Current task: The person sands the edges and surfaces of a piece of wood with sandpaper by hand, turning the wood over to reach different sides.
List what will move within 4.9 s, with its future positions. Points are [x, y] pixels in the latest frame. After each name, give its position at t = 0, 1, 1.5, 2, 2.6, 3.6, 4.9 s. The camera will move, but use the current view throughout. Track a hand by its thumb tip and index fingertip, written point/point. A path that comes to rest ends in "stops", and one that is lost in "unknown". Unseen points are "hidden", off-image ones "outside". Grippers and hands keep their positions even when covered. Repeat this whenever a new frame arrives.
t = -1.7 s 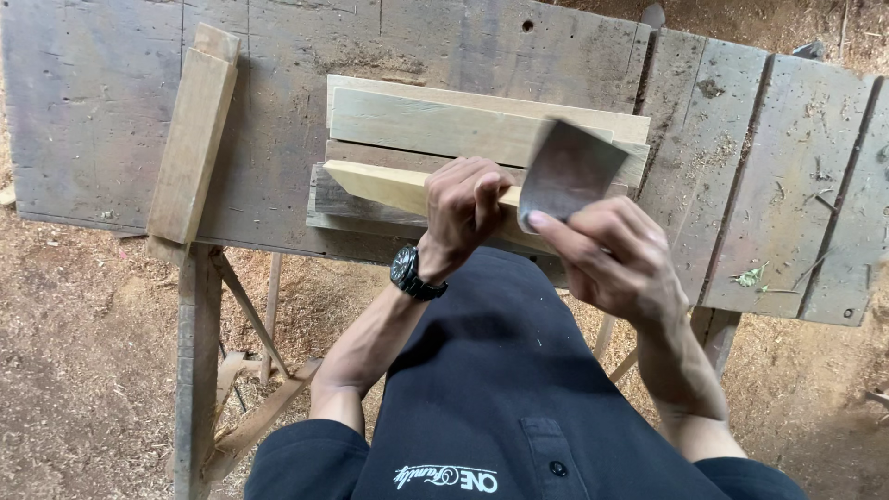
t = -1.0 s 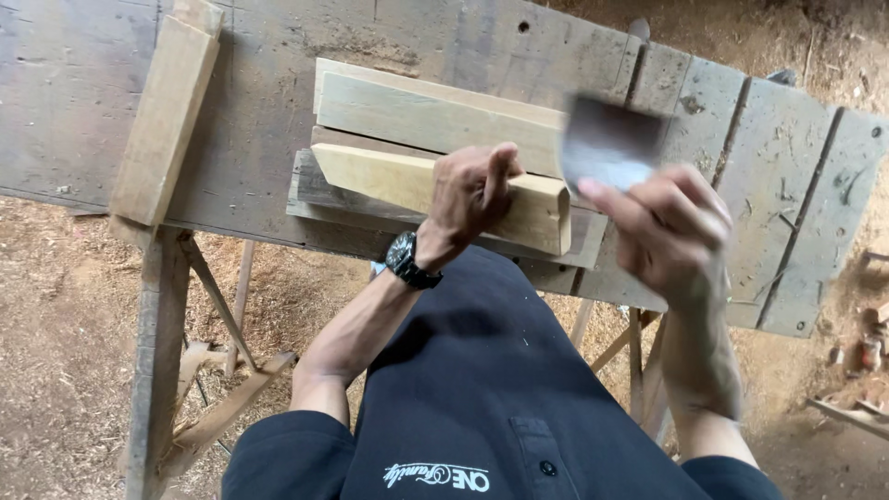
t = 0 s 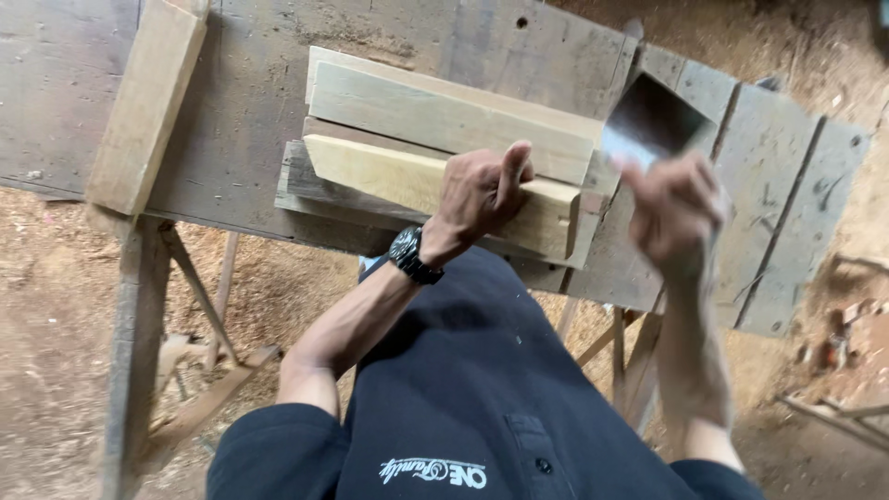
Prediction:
pale yellow wooden slat: [444, 192] [452, 184] [473, 195] [492, 177] [511, 217] [505, 218] [484, 235]
folded gray sandpaper: [653, 125] [637, 196] [621, 191] [617, 165] [584, 187] [607, 160] [585, 176]
left hand: [515, 155]/[517, 194] [550, 208]/[544, 170] [539, 220]/[562, 179] [563, 197]/[585, 137] [557, 182]/[557, 154] [557, 187]/[558, 165] [551, 168]/[533, 210]
right hand: [647, 172]/[614, 163] [655, 204]/[657, 196] [593, 208]/[619, 191] [606, 180]/[625, 168] [577, 192]/[602, 159] [622, 145]/[636, 106] [596, 146]/[596, 119]

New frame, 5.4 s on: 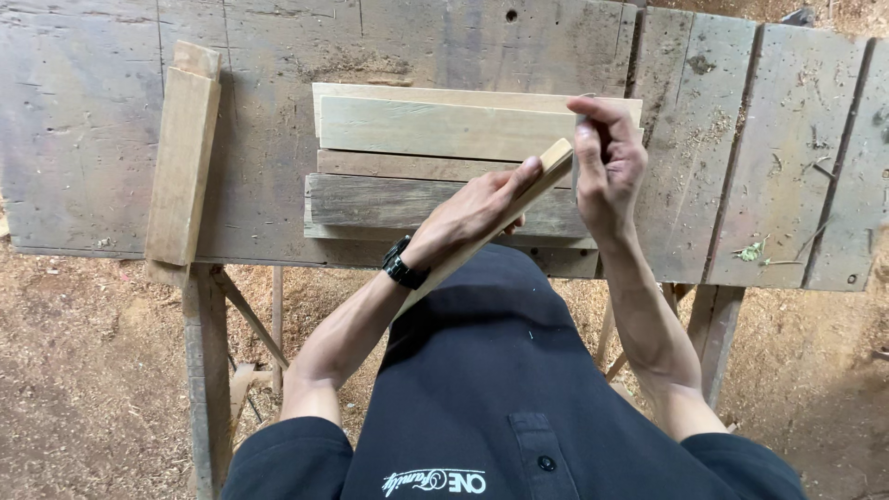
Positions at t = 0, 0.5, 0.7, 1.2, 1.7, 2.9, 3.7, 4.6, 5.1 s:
folded gray sandpaper: [579, 150] [580, 140] [581, 120] [580, 132] [576, 134] [576, 122] [579, 116] [579, 124] [578, 116]
right hand: [585, 128]/[577, 108] [587, 115]/[579, 96] [591, 97]/[589, 69] [588, 111]/[602, 68] [586, 124]/[591, 86] [588, 103]/[601, 58] [594, 93]/[611, 43] [587, 104]/[602, 56] [591, 95]/[613, 48]

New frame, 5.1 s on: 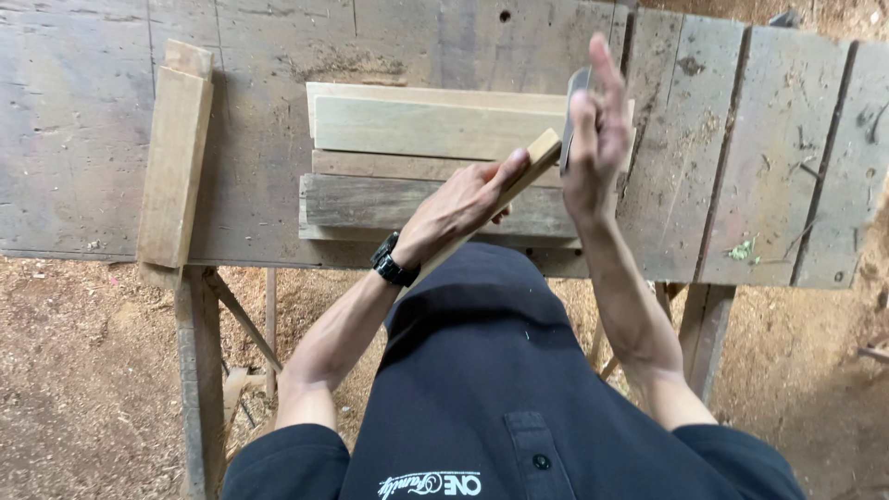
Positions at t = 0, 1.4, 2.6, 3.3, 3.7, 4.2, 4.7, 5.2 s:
pale yellow wooden slat: [478, 218] [480, 215] [474, 213] [479, 216] [476, 215] [472, 211] [462, 215] [441, 227]
folded gray sandpaper: [571, 117] [576, 118] [567, 130] [575, 115] [572, 130] [576, 134] [581, 142] [575, 126]
left hand: [517, 159]/[516, 190] [519, 158]/[522, 174] [517, 157]/[515, 185] [520, 162]/[523, 185] [520, 157]/[524, 162] [525, 158]/[530, 137] [535, 164]/[538, 125] [529, 168]/[531, 125]
right hand: [584, 96]/[606, 51] [591, 102]/[612, 52] [578, 118]/[591, 80] [587, 101]/[606, 49] [586, 110]/[605, 60] [593, 115]/[609, 76] [598, 123]/[619, 77] [591, 102]/[610, 55]

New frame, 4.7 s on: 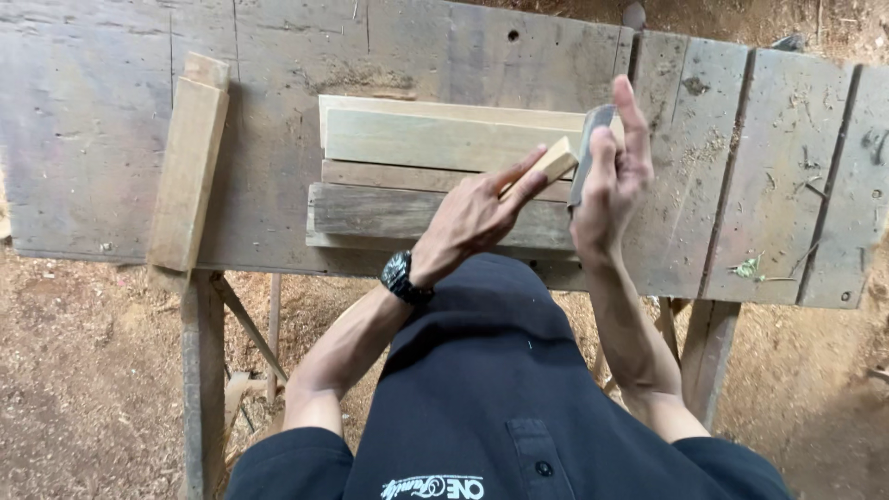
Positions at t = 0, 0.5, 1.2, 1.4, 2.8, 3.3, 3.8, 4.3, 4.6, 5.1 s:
pale yellow wooden slat: [469, 225] [449, 236] stops
folded gray sandpaper: [588, 156] [581, 140] [583, 166] [581, 169] [569, 184] [576, 173] [579, 161] stops
left hand: [542, 176]/[545, 139] [536, 180]/[538, 139] [537, 182]/[535, 137] [540, 182]/[539, 135] [529, 185]/[531, 143] [537, 193]/[536, 146] stops
right hand: [604, 137]/[625, 93] [598, 117]/[616, 72] [601, 136]/[619, 92] [596, 141]/[612, 103] [591, 161]/[599, 124] [594, 152]/[605, 110] [601, 143]/[614, 100] [601, 125]/[618, 75] [598, 137]/[612, 90] [587, 126]/[607, 76]

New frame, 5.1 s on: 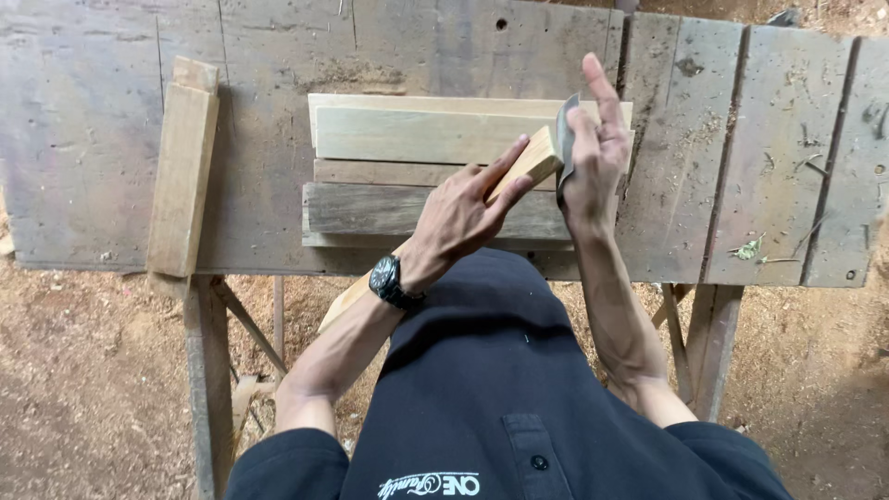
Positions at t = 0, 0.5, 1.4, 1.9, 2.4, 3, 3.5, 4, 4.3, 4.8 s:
folded gray sandpaper: [565, 147] [566, 146] [559, 145] [564, 153] [569, 158] [560, 151] [568, 162] [558, 162] [560, 166] [555, 180]
right hand: [577, 110]/[596, 57] [578, 114]/[597, 61] [583, 136]/[595, 89] [577, 120]/[593, 67] [580, 126]/[589, 78] [570, 113]/[578, 62] [580, 129]/[585, 84] [576, 129]/[577, 94] [575, 130]/[576, 90] [570, 141]/[574, 99]

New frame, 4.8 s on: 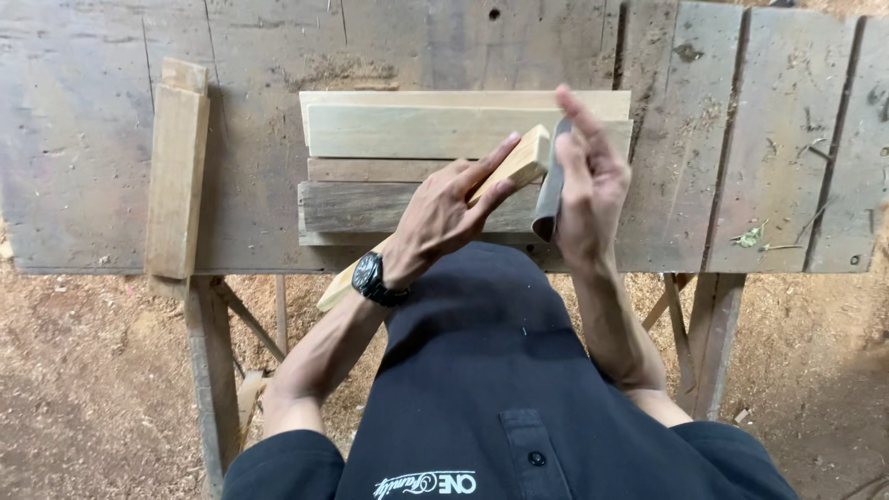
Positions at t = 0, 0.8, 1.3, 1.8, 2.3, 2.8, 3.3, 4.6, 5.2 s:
pale yellow wooden slat: [438, 221] [437, 226] [431, 233] [441, 229] [456, 228] [471, 222] [466, 218] [468, 209] [433, 222]
folded gray sandpaper: [553, 181] [555, 178] [553, 150] [563, 146] [579, 140] [592, 140] [605, 177] [596, 198] [585, 134]
left hand: [507, 185]/[512, 134] [509, 196]/[515, 143] [507, 205]/[513, 157] [509, 202]/[519, 155] [516, 204]/[529, 154] [509, 201]/[528, 151] [474, 199]/[517, 156] [504, 178]/[515, 127] [528, 186]/[511, 122]
right hand: [567, 140]/[571, 97] [566, 140]/[568, 106] [564, 121]/[570, 76] [570, 107]/[581, 55] [593, 111]/[604, 65] [607, 108]/[624, 64] [578, 215]/[568, 179] [605, 186]/[613, 136] [600, 108]/[614, 66]

